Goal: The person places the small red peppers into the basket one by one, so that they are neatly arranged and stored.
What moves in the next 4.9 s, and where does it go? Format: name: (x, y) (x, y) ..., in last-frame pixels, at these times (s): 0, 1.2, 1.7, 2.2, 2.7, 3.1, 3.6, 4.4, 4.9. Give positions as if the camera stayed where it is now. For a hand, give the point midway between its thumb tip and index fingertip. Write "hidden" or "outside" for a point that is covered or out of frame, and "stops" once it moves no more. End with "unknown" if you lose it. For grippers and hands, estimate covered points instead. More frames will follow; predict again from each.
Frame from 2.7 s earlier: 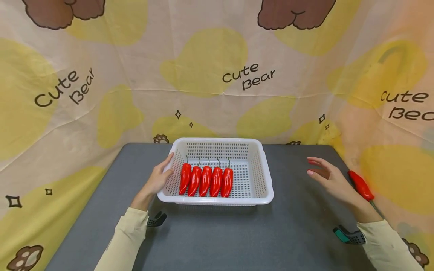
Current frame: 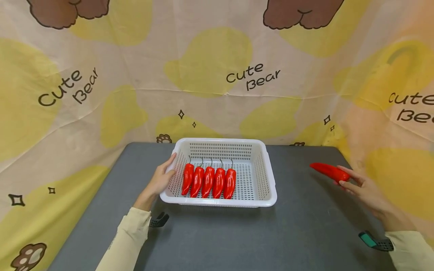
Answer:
small red pepper: (331, 172) (323, 183) (318, 183) (317, 185) (316, 184) (313, 179) (307, 175) (294, 171) (288, 168)
right hand: (336, 175) (327, 174) (316, 175) (314, 173) (310, 175) (306, 173) (302, 169) (292, 165) (284, 163)

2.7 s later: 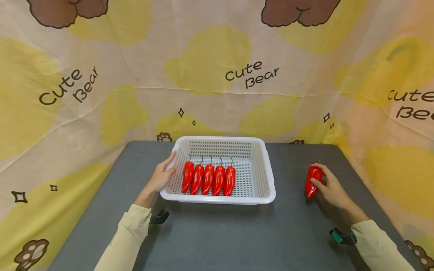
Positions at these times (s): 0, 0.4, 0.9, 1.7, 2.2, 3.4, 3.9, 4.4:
small red pepper: (313, 181) (310, 176) (305, 172) (294, 168) (287, 165) (261, 163) (252, 164) (246, 165)
right hand: (309, 173) (305, 171) (301, 167) (291, 163) (283, 161) (256, 161) (247, 163) (240, 163)

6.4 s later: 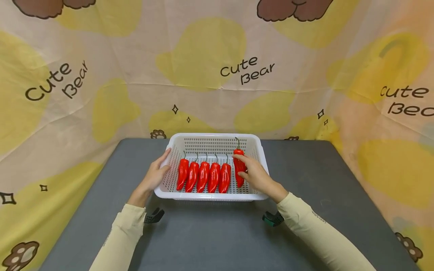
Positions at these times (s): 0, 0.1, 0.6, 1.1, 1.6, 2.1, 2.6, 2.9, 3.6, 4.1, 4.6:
small red pepper: (239, 167) (238, 168) (234, 175) stops
right hand: (232, 165) (232, 166) (228, 172) (229, 173) (229, 175) (230, 177) (229, 176) (229, 175) (229, 168) (228, 168) unknown

